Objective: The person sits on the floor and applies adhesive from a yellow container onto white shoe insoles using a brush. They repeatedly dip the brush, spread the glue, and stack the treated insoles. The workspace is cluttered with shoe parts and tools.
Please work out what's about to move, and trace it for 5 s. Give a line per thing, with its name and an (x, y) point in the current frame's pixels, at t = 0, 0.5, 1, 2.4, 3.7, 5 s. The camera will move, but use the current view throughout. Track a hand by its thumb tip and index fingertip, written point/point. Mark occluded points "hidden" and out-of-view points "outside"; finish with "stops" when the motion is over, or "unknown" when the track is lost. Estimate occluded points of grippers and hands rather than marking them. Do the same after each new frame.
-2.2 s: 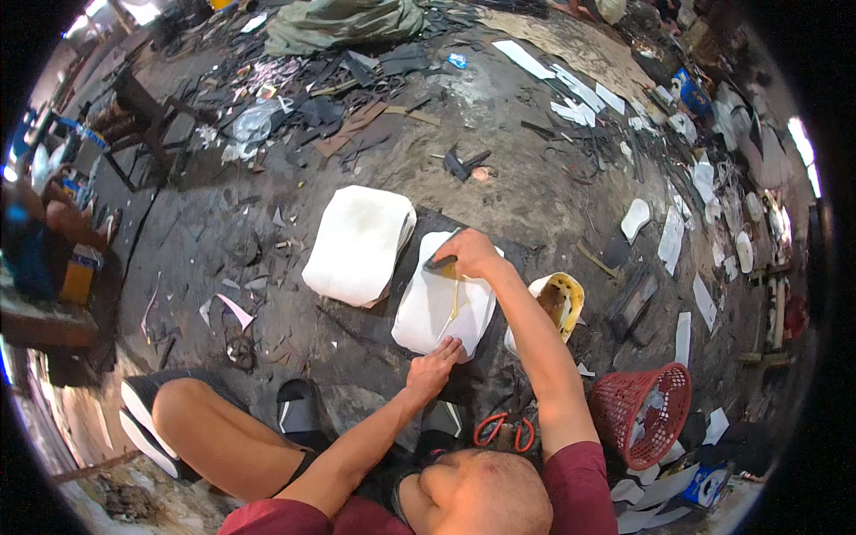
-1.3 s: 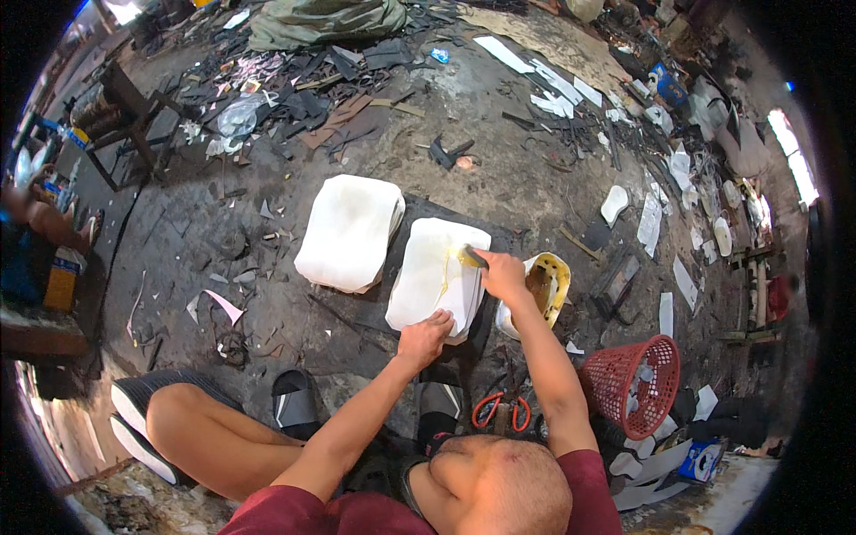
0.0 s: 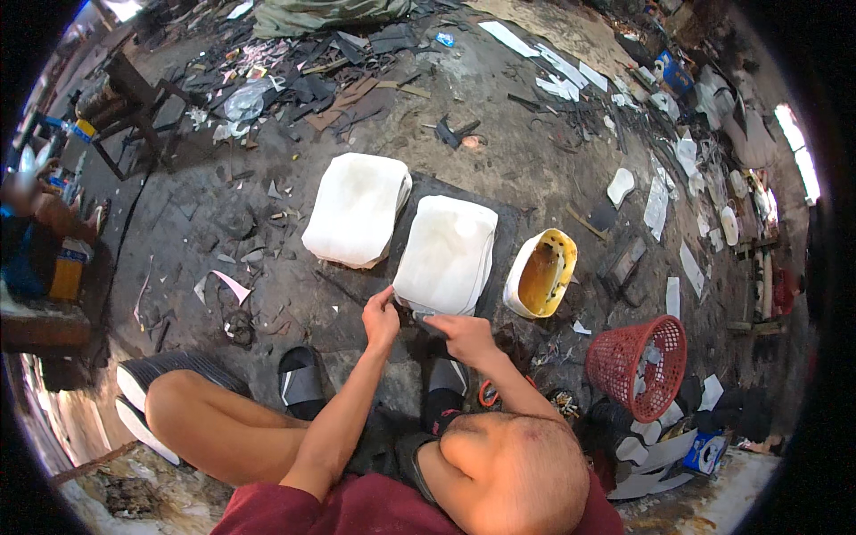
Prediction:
dark flat glue spreader: (431, 324) (528, 250) (529, 243) (411, 235) (452, 226) (443, 311)
white insole sheet: (444, 254) (462, 240) (358, 206) stops
left hand: (386, 302)/(389, 288) (452, 265)/(437, 246) (316, 234)/(300, 220) (429, 321)/(445, 300) (444, 326)/(458, 312) (413, 298)/(418, 282)
right hand: (448, 337)/(431, 320) (524, 260)/(536, 241) (524, 250)/(534, 232) (427, 243)/(408, 237) (464, 232)/(449, 222) (467, 322)/(459, 307)

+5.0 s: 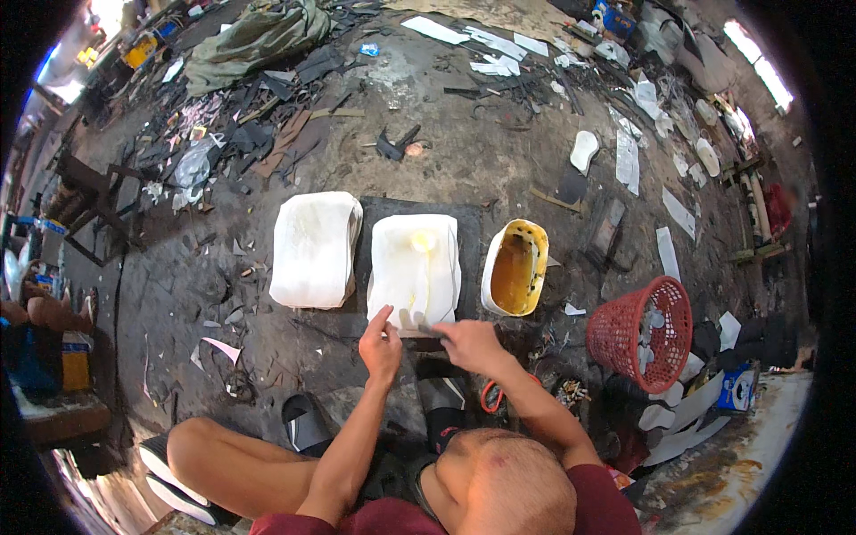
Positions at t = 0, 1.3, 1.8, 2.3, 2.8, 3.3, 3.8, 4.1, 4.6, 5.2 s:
dark flat glue spreader: (421, 332) (418, 332) (433, 254) (487, 248) (413, 226) (442, 235) (376, 331) (399, 241) (370, 346) (410, 225)
white insole sheet: (413, 272) (413, 272) (412, 276) (323, 239) (315, 250) stops
left hand: (391, 324)/(391, 307) (378, 342)/(372, 324) (398, 321)/(375, 316) (310, 274)/(281, 270) (411, 341)/(421, 316) (404, 342)/(422, 318) (417, 347)/(424, 324) (410, 343)/(422, 315) (462, 373)/(468, 350) (427, 347)/(436, 329)
right hand: (448, 337)/(437, 323) (427, 349)/(407, 338) (439, 266)/(436, 242) (482, 258)/(490, 236) (421, 237)/(413, 217) (441, 244)/(449, 228) (403, 315)/(378, 326) (411, 244)/(401, 233) (387, 355)/(374, 342) (425, 238)/(408, 228)

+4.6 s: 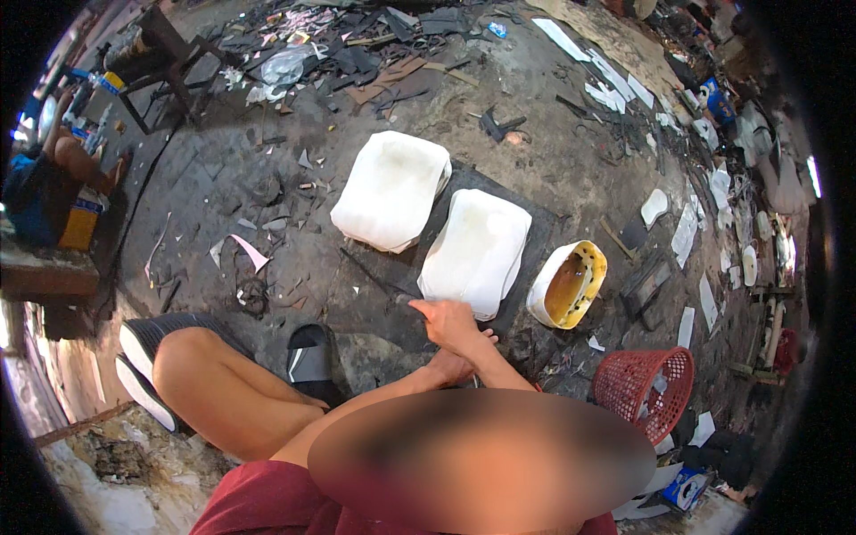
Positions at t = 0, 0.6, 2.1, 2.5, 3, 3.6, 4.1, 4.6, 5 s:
dark flat glue spreader: (409, 302) (487, 204) (504, 271) (469, 211) (450, 284) (521, 266) (547, 270) (545, 239) (454, 248)
white insole sheet: (475, 253) (475, 253) (475, 253) (475, 253) (475, 253) (472, 251) (410, 185) (393, 188) (393, 188)
left hand: (480, 361)/(494, 342) (458, 324)/(473, 310) (443, 309)/(455, 288) (451, 337)/(469, 303) (411, 295)/(409, 274) (422, 284)/(415, 267) (382, 210)/(352, 186) (416, 285)/(412, 256) (432, 306)/(442, 280)
right hand: (423, 317)/(414, 300) (497, 221)/(485, 207) (506, 281)/(507, 262) (481, 228)/(469, 209) (463, 298)/(447, 285) (515, 280)/(525, 259) (544, 280)/(557, 268) (537, 248)/(547, 229) (459, 261)/(464, 246)

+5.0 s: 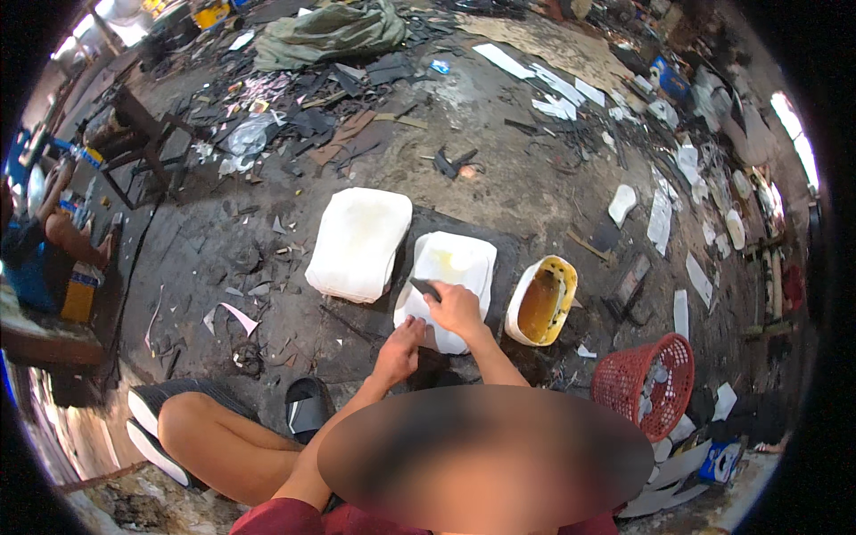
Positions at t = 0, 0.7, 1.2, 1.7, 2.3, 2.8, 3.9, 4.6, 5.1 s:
dark flat glue spreader: (425, 289) (483, 260) (468, 228) (453, 237) (462, 207) (565, 285) (581, 355) (455, 263) (433, 240)
left hand: (414, 347)/(419, 321) (424, 276)/(400, 252) (427, 339)/(415, 337) (422, 330)/(424, 350) (424, 326)/(431, 347) (518, 351)/(508, 309) (515, 343)/(505, 307) (426, 353)/(440, 337) (427, 356)/(442, 338)
right hand: (432, 300)/(435, 285) (489, 262)/(487, 271) (478, 227)/(476, 232) (463, 226)/(465, 230) (470, 207)/(470, 212) (579, 286)/(598, 281) (588, 365)/(596, 350) (459, 268)/(474, 251) (441, 252)/(434, 238)

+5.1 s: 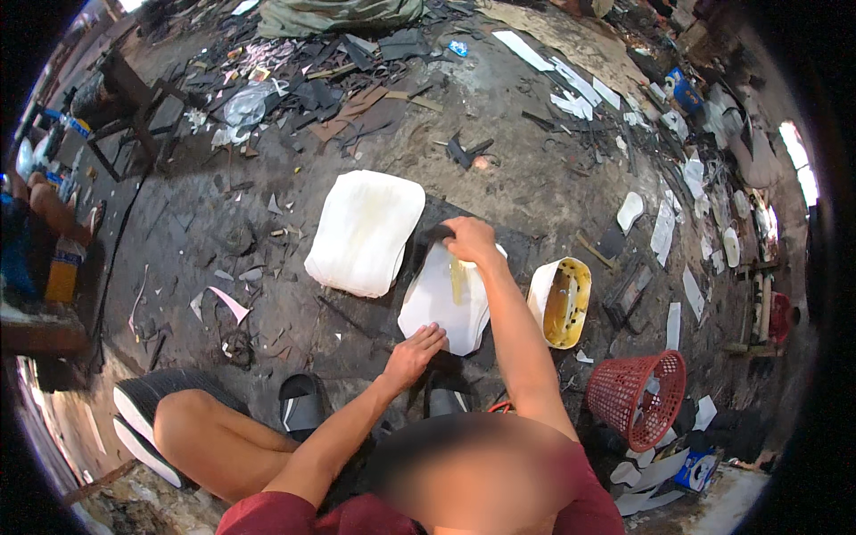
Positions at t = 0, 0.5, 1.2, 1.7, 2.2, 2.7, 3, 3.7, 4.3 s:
dark flat glue spreader: (441, 233) (459, 241) (449, 287) (452, 251) (482, 304) (482, 277) (464, 358) (457, 261) (513, 303)
left hand: (428, 353)/(444, 336) (433, 347)/(449, 327) (453, 364)/(463, 348) (441, 358)/(458, 343) (443, 354)/(459, 342) (445, 350)/(466, 330) (423, 342)/(430, 321) (425, 354)/(427, 332) (402, 338)/(397, 328)
right hand: (449, 245)/(443, 230) (464, 251)/(463, 236) (460, 300)/(456, 282) (467, 261)/(449, 262) (493, 317)/(485, 298) (487, 291)/(490, 276) (479, 369)/(475, 357) (467, 270)/(454, 257) (512, 320)/(516, 298)

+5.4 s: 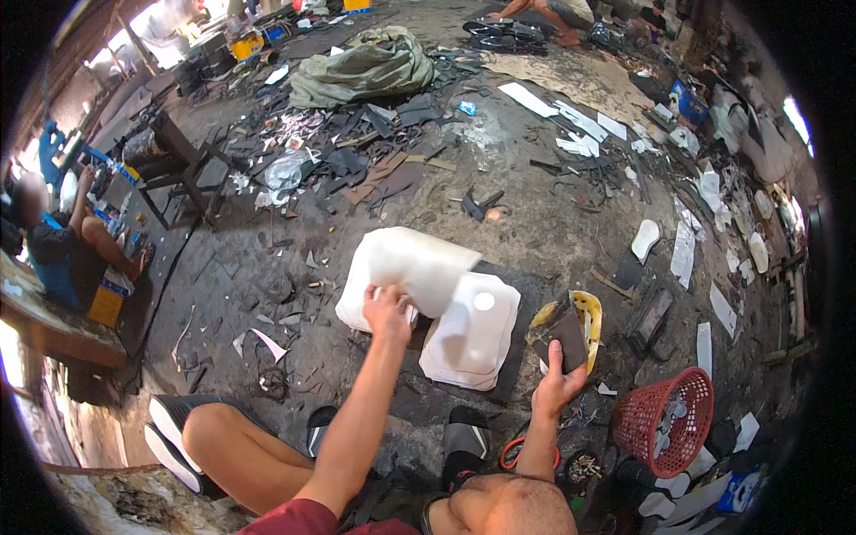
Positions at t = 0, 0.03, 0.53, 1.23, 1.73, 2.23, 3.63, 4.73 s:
dark flat glue spreader: (562, 338) (562, 338) (556, 329) (552, 328) (535, 302) (475, 315) (429, 354) (508, 308)
white insole sheet: (419, 269) (411, 269) (389, 275) stops
left hand: (399, 289)/(378, 279) (392, 292)/(371, 283) (364, 309)/(349, 304) (365, 308)/(341, 306) (454, 383)/(470, 361) (452, 388)/(466, 374) (470, 404)/(482, 386) (462, 388)/(475, 377)
right hand: (558, 342)/(570, 331) (557, 343)/(569, 332) (552, 338)/(565, 324) (547, 339)/(561, 326) (529, 313)/(539, 294) (465, 329)/(464, 314) (442, 358)/(431, 348) (517, 320)/(506, 310)

